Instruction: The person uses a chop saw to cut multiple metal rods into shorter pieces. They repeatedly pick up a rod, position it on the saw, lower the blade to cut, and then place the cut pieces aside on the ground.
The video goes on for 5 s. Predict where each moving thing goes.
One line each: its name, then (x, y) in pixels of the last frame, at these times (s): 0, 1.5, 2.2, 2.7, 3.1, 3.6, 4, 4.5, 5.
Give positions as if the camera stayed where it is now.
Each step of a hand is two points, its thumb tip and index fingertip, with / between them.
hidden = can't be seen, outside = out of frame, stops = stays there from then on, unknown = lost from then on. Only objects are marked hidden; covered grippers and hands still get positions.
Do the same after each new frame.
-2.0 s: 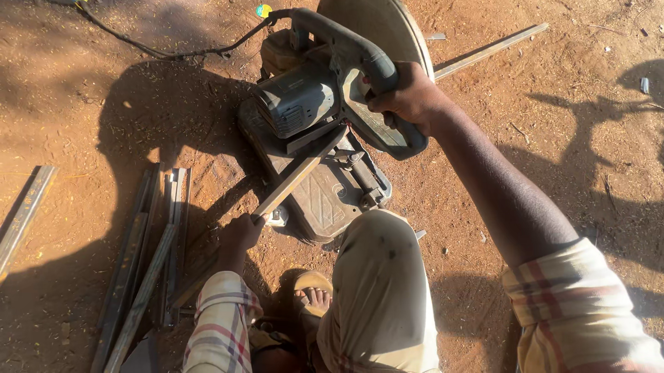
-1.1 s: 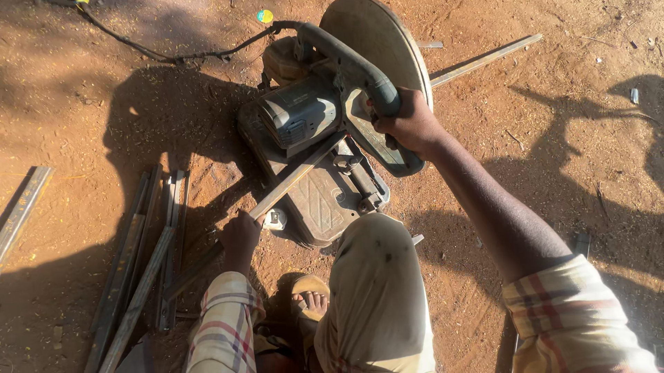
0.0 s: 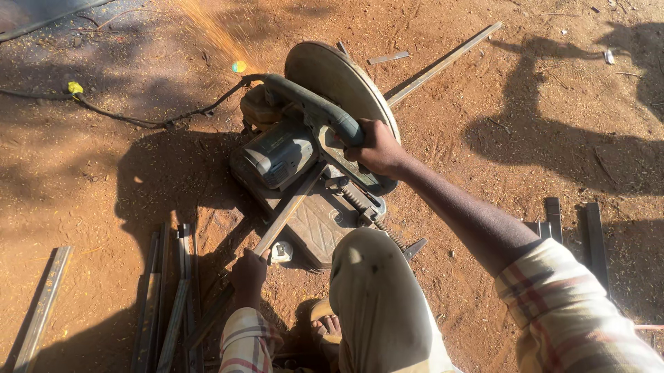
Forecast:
chop saw: (320, 140) (321, 143) (327, 147) (327, 142) (321, 139) (304, 115) (300, 109) (303, 110) (311, 114)
square metal rod: (259, 252) (258, 251) (254, 259) (259, 258) (256, 278) (245, 280) (22, 306) (240, 263) (247, 255)
left hand: (270, 247)/(249, 253) (270, 244)/(249, 251) (275, 241)/(256, 251) (276, 244)/(259, 251) (258, 270)/(246, 268) (254, 268)/(246, 258) (98, 295)/(87, 279) (232, 249)/(240, 249) (254, 254)/(237, 255)
right hand: (348, 156)/(342, 136) (358, 169)/(355, 150) (366, 177)/(362, 156) (374, 169)/(368, 150) (368, 154)/(361, 135) (317, 81)/(307, 60) (294, 70)/(292, 66) (311, 73)/(304, 53) (336, 88)/(328, 67)

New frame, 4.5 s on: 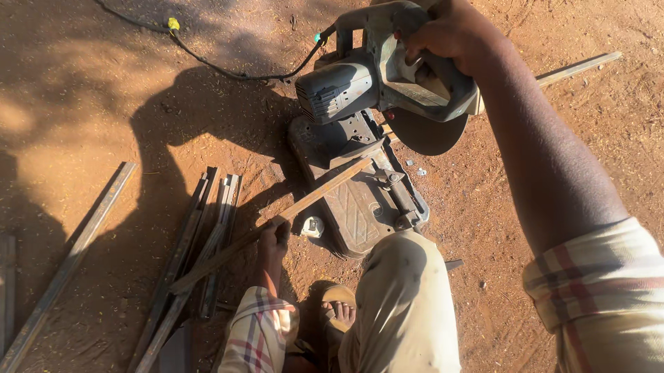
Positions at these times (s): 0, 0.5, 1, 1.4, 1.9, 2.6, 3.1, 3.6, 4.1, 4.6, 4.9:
chop saw: (380, 91) (385, 98) (390, 118) (389, 118) (391, 120) (392, 117) (393, 117) (392, 118) (393, 120) stops
square metal rod: (272, 225) (281, 220) (291, 217) (290, 216) (291, 217) (299, 214) (300, 218) (292, 217) stops
left hand: (269, 209)/(275, 211) (287, 220)/(271, 216) (296, 216)/(284, 210) (296, 216)/(284, 210) (298, 216)/(285, 206) (295, 210)/(287, 201) (298, 218)/(286, 213) (291, 212)/(284, 207) (284, 208)/(280, 190) (290, 210)/(282, 198) (293, 213)/(284, 202)
right hand: (402, 55)/(400, 33) (420, 76)/(419, 53) (424, 138)/(423, 115) (424, 139)/(424, 117) (431, 143)/(432, 125) (442, 132)/(442, 112) (438, 141)/(437, 127) (437, 141)/(436, 126) (436, 145)/(437, 126) (435, 150)/(437, 137) (434, 156)/(436, 143)

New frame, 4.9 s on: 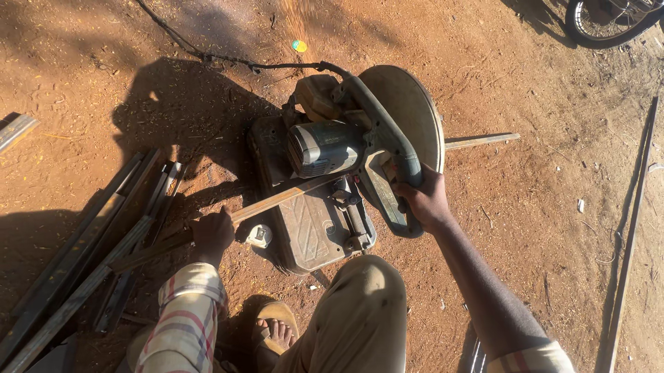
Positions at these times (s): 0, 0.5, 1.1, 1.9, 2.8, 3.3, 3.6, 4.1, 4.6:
chop saw: (365, 150) (366, 154) (368, 148) (369, 125) hidden hidden (370, 104) (367, 110) (364, 142)
square metal rod: (230, 219) (229, 222) (236, 223) (216, 244) outside outside outside hidden hidden
square metal rod: (77, 296) (77, 296) (77, 296) (77, 296) (77, 296) outside (78, 326) (216, 237) (238, 214)
left hand: (237, 217)/(228, 203) (238, 224)/(229, 212) (244, 222)/(234, 219) (247, 230)/(239, 221) outside (87, 292)/(72, 279) (143, 280)/(143, 250) (232, 236)/(208, 230) (256, 210)/(236, 192)
right hand: (396, 188)/(399, 176) (394, 194)/(398, 184) (401, 191)/(402, 177) (423, 124)/(421, 111) unknown

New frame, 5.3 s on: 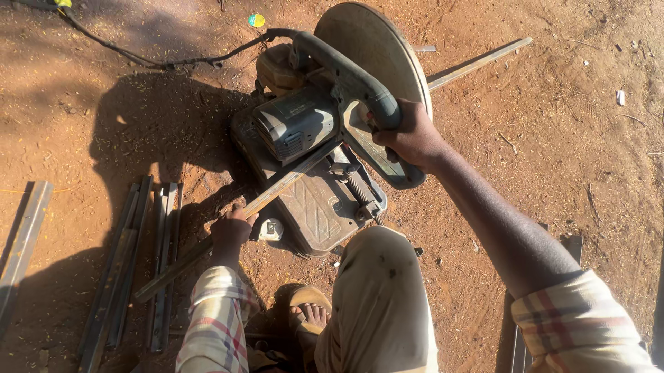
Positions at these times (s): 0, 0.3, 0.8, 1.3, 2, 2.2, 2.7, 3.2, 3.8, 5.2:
chop saw: (340, 116) (337, 121) (336, 122) (337, 126) (342, 127) (346, 122) (351, 124) (352, 120) (338, 111) (326, 83)
square metal rod: (241, 218) (243, 218) (243, 219) (242, 220) (242, 224) (240, 228) (239, 232) (240, 231) (234, 256) (239, 245)
left hand: (262, 210)/(241, 204) (262, 212)/(241, 208) (259, 211)/(235, 206) (261, 211)/(241, 213) (271, 212)/(249, 210) (273, 215)/(253, 218) (275, 215)/(257, 221) (278, 214)/(259, 220) (259, 238)/(246, 220) (254, 223)/(244, 206)
right hand: (375, 138)/(374, 118) (371, 142)/(369, 120) (365, 141)/(362, 121) (366, 159)/(368, 138) (388, 153)/(384, 130) (395, 153)/(391, 131) (399, 162)/(398, 145) (403, 158)/(398, 138) (379, 111)/(375, 92) (338, 29)/(344, 25)

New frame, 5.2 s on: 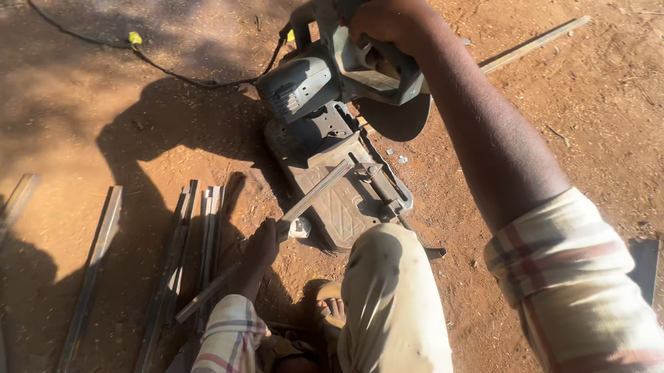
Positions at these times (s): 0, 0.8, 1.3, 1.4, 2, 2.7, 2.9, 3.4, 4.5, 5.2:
chop saw: (342, 88) (357, 111) (362, 115) (361, 115) (366, 114) (371, 112) (369, 112) (367, 105) (362, 98) (346, 83)
square metal rod: (266, 238) (277, 216) (280, 221) (281, 221) (282, 225) (281, 230) (281, 229) (288, 229) (268, 261) (185, 228)
left hand: (285, 221)/(276, 205) (306, 200)/(288, 206) (310, 206)/(291, 213) (311, 206)/(293, 213) (317, 202)/(298, 209) (318, 202)/(300, 210) (319, 202)/(301, 211) (324, 202)/(306, 208) (280, 233)/(275, 230) (199, 233)/(181, 224)
right hand: (350, 36)/(357, 32) (397, 124)/(395, 106) (408, 140)/(403, 121) (408, 141)/(403, 120) (421, 140)/(412, 120) (429, 152)/(421, 129) (431, 155)/(425, 135) (434, 136)/(423, 113) (421, 86)/(406, 63) (365, 44)/(360, 29)

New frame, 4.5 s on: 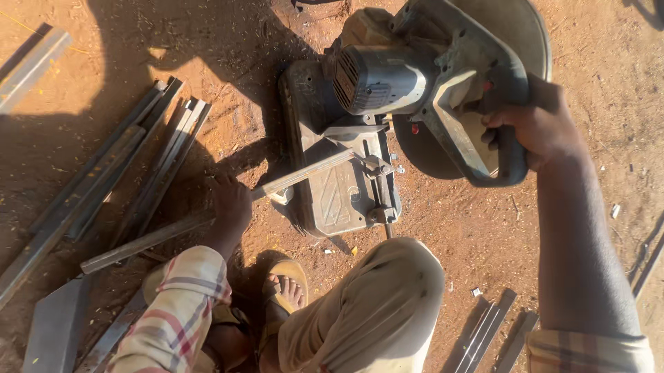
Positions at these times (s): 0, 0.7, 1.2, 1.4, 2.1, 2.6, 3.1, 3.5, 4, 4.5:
chop saw: (425, 95) (410, 70) (424, 78) (429, 79) (424, 91) (423, 95) (415, 108) (414, 109) (411, 110) (404, 113)
square metal rod: (223, 209) (151, 134) (169, 164) (222, 184) (245, 178) (259, 172) (262, 178) (261, 176) (260, 178) (249, 171)
left hand: (250, 185)/(244, 180) (168, 149)/(148, 126) (136, 138)/(136, 133) (206, 176)/(193, 182) (272, 181)/(248, 160) (292, 169)/(276, 162) (293, 175)/(275, 173) (292, 175)/(272, 168) (291, 174)/(273, 156) (285, 168)/(266, 149)
right hand: (494, 118)/(489, 86) (454, 43)/(455, 24) (474, 48)/(474, 17) (484, 57)/(482, 26) (474, 95)/(480, 76) (466, 122)/(472, 104) (451, 150)/(456, 132) (449, 150)/(455, 136) (442, 149)/(450, 130) (423, 152)/(430, 130)

